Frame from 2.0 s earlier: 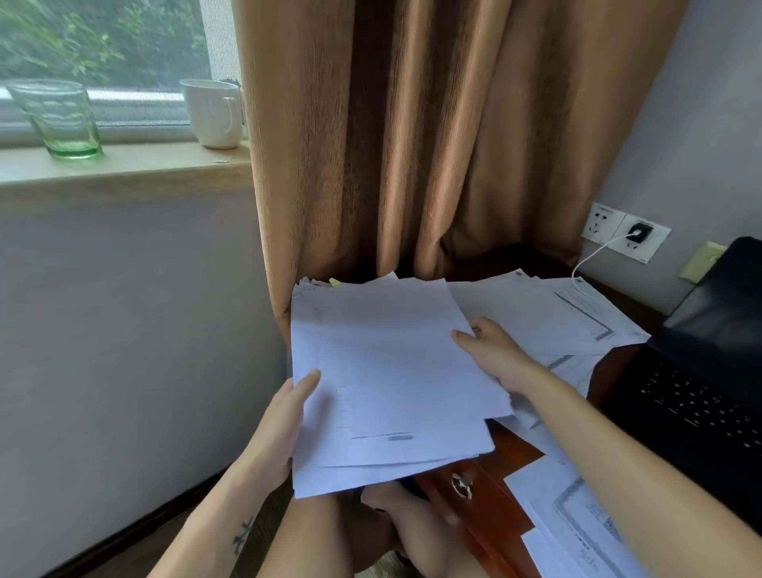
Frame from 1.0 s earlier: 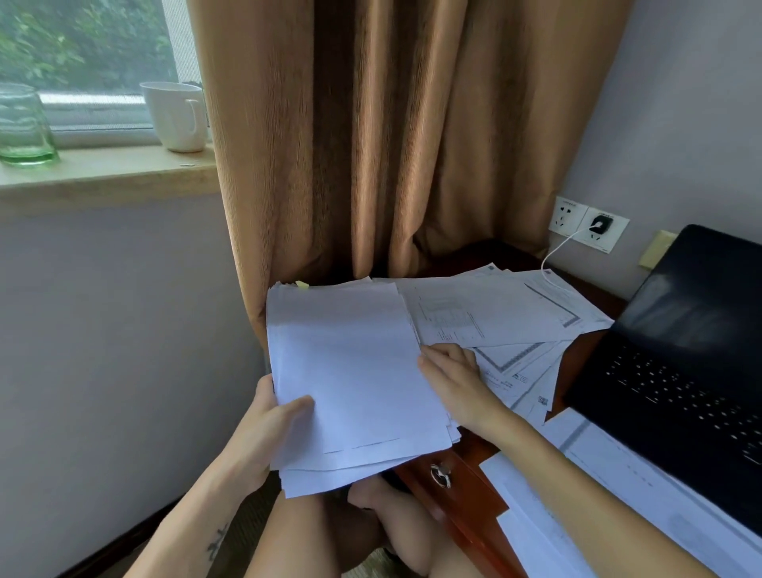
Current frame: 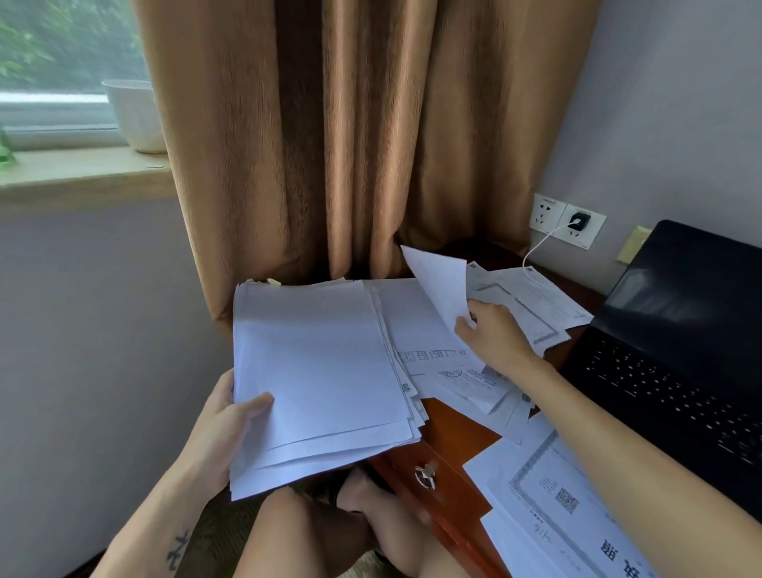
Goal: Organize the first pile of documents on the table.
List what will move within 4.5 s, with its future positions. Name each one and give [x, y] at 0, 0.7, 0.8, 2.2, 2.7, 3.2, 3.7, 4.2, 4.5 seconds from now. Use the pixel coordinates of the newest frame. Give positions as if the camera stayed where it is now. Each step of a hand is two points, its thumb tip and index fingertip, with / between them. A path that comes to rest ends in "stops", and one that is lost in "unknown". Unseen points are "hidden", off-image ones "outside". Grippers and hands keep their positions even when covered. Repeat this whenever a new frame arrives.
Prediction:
thick stack of white papers: [319, 384] [319, 397] [319, 397] [329, 394] [324, 389] [300, 388] [297, 386] [307, 392] [301, 398]
sheets with faint printed table: [458, 298] [352, 360] [354, 359] [354, 364] [322, 373] [302, 374] [299, 373] [302, 381] [272, 391]
white sheets with small printed strip: [429, 340] [429, 340] [429, 340] [429, 340] [429, 340] [432, 326] [429, 306] [362, 329] [336, 355]
left hand: [271, 399]/[264, 369] [277, 403]/[268, 374] [277, 404]/[266, 373] [267, 381]/[264, 376] [272, 403]/[266, 380] [245, 403]/[240, 377] [243, 401]/[240, 377] [257, 401]/[251, 374] [258, 401]/[254, 377]
right hand: [464, 319]/[476, 332] [363, 332]/[360, 331] [376, 338]/[395, 319] [410, 330]/[409, 334] [428, 353]/[424, 325] [438, 365]/[440, 344] [488, 335]/[470, 316] [384, 322]/[371, 317] [321, 343]/[315, 343]

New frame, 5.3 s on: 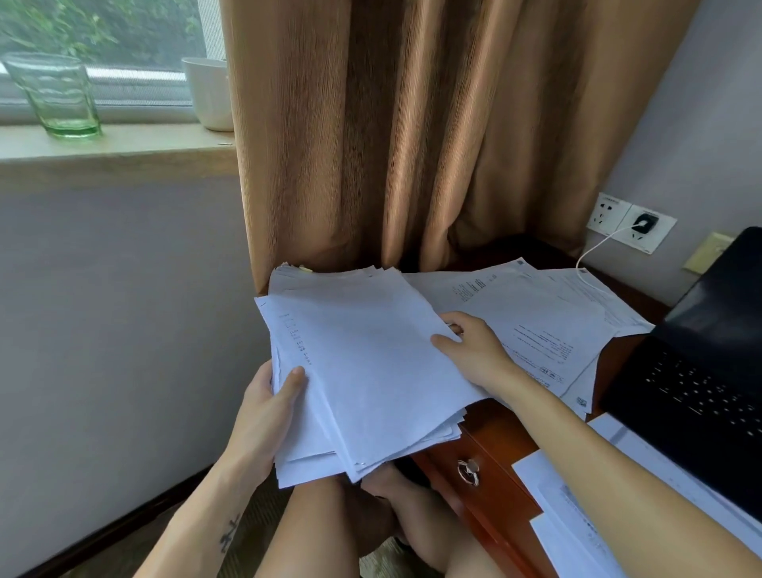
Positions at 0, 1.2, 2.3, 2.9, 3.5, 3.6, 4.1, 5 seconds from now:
thick stack of white papers: [360, 381] [356, 374] [439, 375] [438, 385] [437, 383] [437, 383] [431, 386] [373, 369]
white sheets with small printed strip: [375, 364] [369, 365] [511, 365] hidden hidden hidden hidden hidden
document with round stamp: [536, 328] [536, 328] [627, 297] [480, 341] [470, 364] [469, 363] [454, 368] [381, 356]
left hand: [301, 368]/[304, 359] [311, 402]/[308, 362] [388, 396]/[393, 352] [374, 361]/[389, 359] [380, 390]/[379, 370] [379, 389]/[379, 369] [390, 386]/[389, 368] [332, 390]/[336, 356]
right hand: [435, 334]/[431, 323] [473, 386]/[494, 340] [569, 316]/[553, 313] [481, 393]/[461, 385] [507, 358]/[518, 335] [508, 355]/[511, 334] [498, 355]/[484, 340] [511, 418]/[523, 352]

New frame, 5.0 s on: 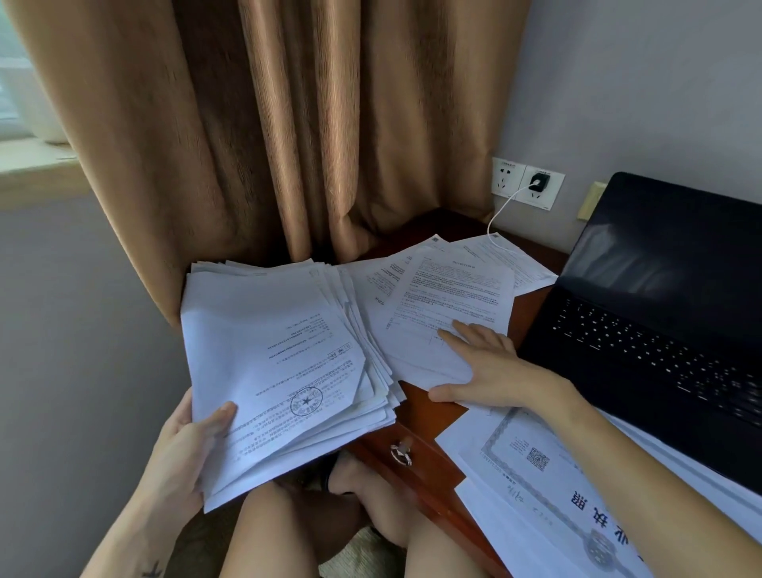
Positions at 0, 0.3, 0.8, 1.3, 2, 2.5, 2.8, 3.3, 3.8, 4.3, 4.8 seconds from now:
thick stack of white papers: [283, 375] [288, 377] [285, 376] [303, 401] [299, 395] [302, 392] [301, 393] [311, 391] [310, 385] [296, 381] [244, 371]
document with round stamp: [274, 364] [275, 368] [274, 369] [290, 402] hidden hidden hidden hidden hidden hidden hidden
printed text document with QR code: [450, 310] [445, 309] [445, 279] [313, 332] [304, 385] [330, 347] [353, 347] [303, 408] [272, 391] [272, 375] [228, 367]
blank white sheet: hidden hidden [426, 365] [426, 365] [426, 365] [426, 365] [426, 365] [426, 365] [426, 365] [426, 365] [372, 358]
left hand: [241, 407]/[238, 372] [237, 411]/[234, 375] [234, 412]/[230, 377] [252, 406]/[254, 373] [264, 415]/[261, 388] [264, 415]/[259, 387] [260, 414]/[256, 384] [252, 411]/[255, 383] [256, 395]/[264, 380] [240, 405]/[241, 377] [193, 399]/[191, 370]
right hand: [432, 392]/[441, 325] [436, 363]/[441, 333] [472, 309]/[474, 319] [361, 368]/[347, 353] [375, 396]/[362, 387] [404, 341]/[410, 319] [438, 342]/[439, 320] [410, 369]/[394, 363] [380, 347]/[370, 332] [415, 350]/[419, 320] [428, 344]/[423, 320]

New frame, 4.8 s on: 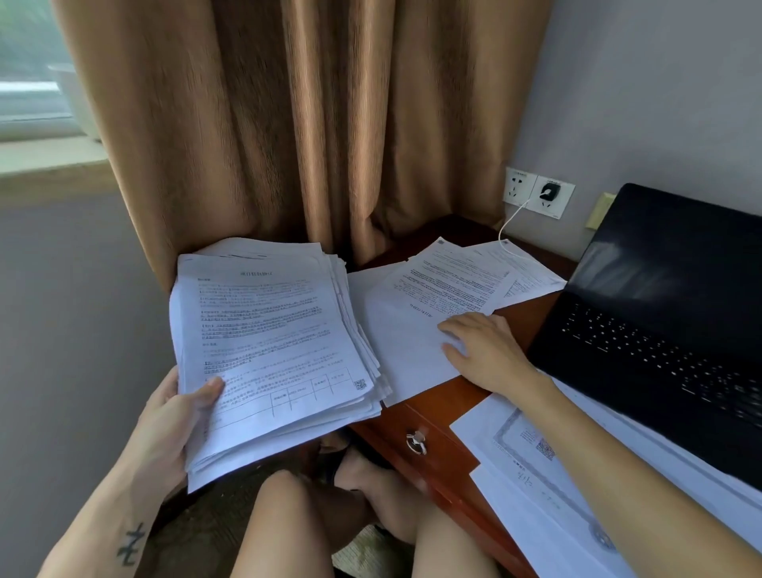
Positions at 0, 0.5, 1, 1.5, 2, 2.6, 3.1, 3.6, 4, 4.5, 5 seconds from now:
thick stack of white papers: [272, 358] [251, 354] [267, 360] [346, 366] [361, 373] [362, 375] [364, 375] [365, 375] [366, 377] [358, 361] [352, 342]
printed text document with QR code: [272, 346] [249, 344] [264, 351] [346, 360] hidden hidden hidden hidden hidden hidden hidden
blank white sheet: [405, 340] [395, 345] [416, 295] [352, 267] [347, 341] [368, 338] [366, 345] [369, 351] [370, 354] [367, 340] [370, 313]
few printed text sheets: [470, 280] [470, 280] [470, 280] [470, 280] [470, 280] [470, 280] [470, 280] [470, 280] [470, 280] [470, 280] [493, 255]
left hand: [226, 381]/[223, 355] [202, 382]/[199, 355] [217, 388]/[214, 363] [296, 386]/[291, 360] [299, 353]/[322, 357] [317, 376]/[320, 367] [318, 397]/[319, 372] [321, 401]/[320, 372] [322, 397]/[319, 371] [314, 381]/[312, 356] [314, 358]/[310, 335]
right hand: [443, 340]/[438, 318] [402, 402]/[398, 348] [469, 321]/[462, 314] [407, 314]/[385, 289] [383, 360]/[376, 346] [404, 414]/[406, 351] [439, 365]/[439, 335] [441, 359]/[438, 347] [435, 367]/[438, 348] [447, 337]/[456, 308] [492, 334]/[484, 325]

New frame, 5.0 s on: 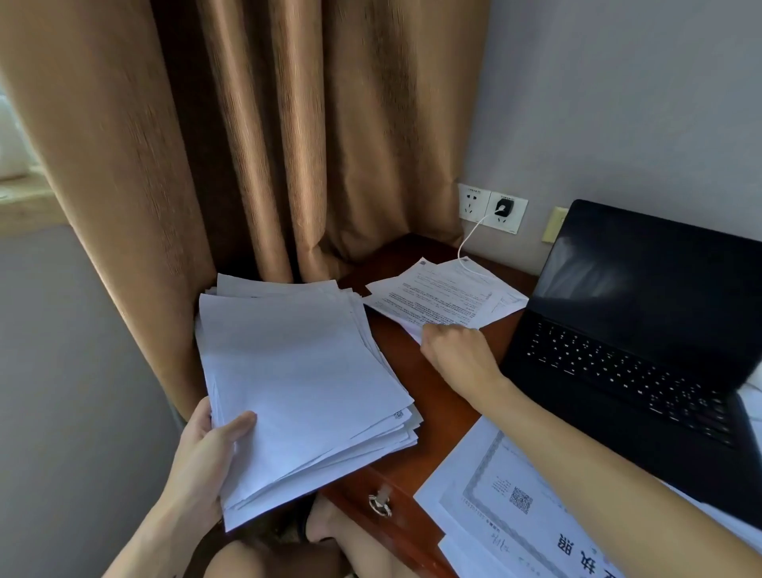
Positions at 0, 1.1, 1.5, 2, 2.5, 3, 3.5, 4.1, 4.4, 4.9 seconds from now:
thick stack of white papers: [300, 393] [303, 392] [303, 391] [289, 392] [306, 390] [305, 396] [321, 389] [386, 220] [389, 258] [392, 259]
few printed text sheets: [441, 298] [426, 286] [382, 306] [270, 423] [231, 411] [202, 440] [217, 474] [379, 235] [388, 270] [399, 262]
left hand: [254, 418]/[250, 390] [254, 415]/[248, 390] [254, 412]/[248, 394] [230, 388]/[256, 386] [249, 409]/[253, 392] [262, 410]/[259, 388] [270, 423]/[259, 388] [325, 280]/[320, 243] [347, 283]/[336, 267] [346, 227]/[316, 210]
right hand: [456, 365]/[446, 357] [433, 334]/[424, 327] [397, 298]/[392, 275] [271, 322]/[264, 320] [366, 335]/[376, 325] [366, 367]/[368, 350] [360, 359]/[373, 340] [437, 241]/[460, 214] [436, 280]/[452, 259] [444, 266]/[461, 237]

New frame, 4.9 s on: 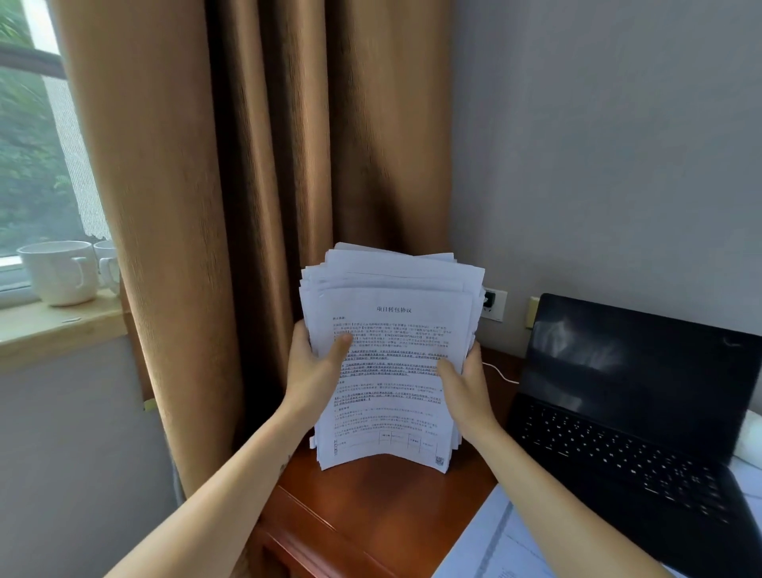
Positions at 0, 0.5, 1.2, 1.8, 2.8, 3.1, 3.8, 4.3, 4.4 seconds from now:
thick stack of white papers: [389, 355] [388, 357] [378, 357] [379, 367] [377, 375] [382, 369] [411, 366] [397, 418] [396, 416]
few printed text sheets: [387, 373] [386, 374] [378, 371] [379, 383] [377, 392] [379, 384] [409, 374] [395, 422] [394, 420]
left hand: [351, 332]/[326, 318] [347, 325]/[328, 316] [336, 311]/[318, 311] [341, 307]/[300, 290] [354, 315]/[351, 262] [360, 343]/[297, 291] [384, 345]/[379, 341] [378, 393]/[363, 392] [376, 388]/[360, 386]
right hand: [434, 359]/[445, 334] [439, 346]/[447, 329] [425, 336]/[442, 324] [419, 347]/[436, 328] [416, 348]/[428, 329] [421, 341]/[435, 327] [445, 338]/[451, 330] [437, 408]/[448, 399] [434, 407]/[446, 395]

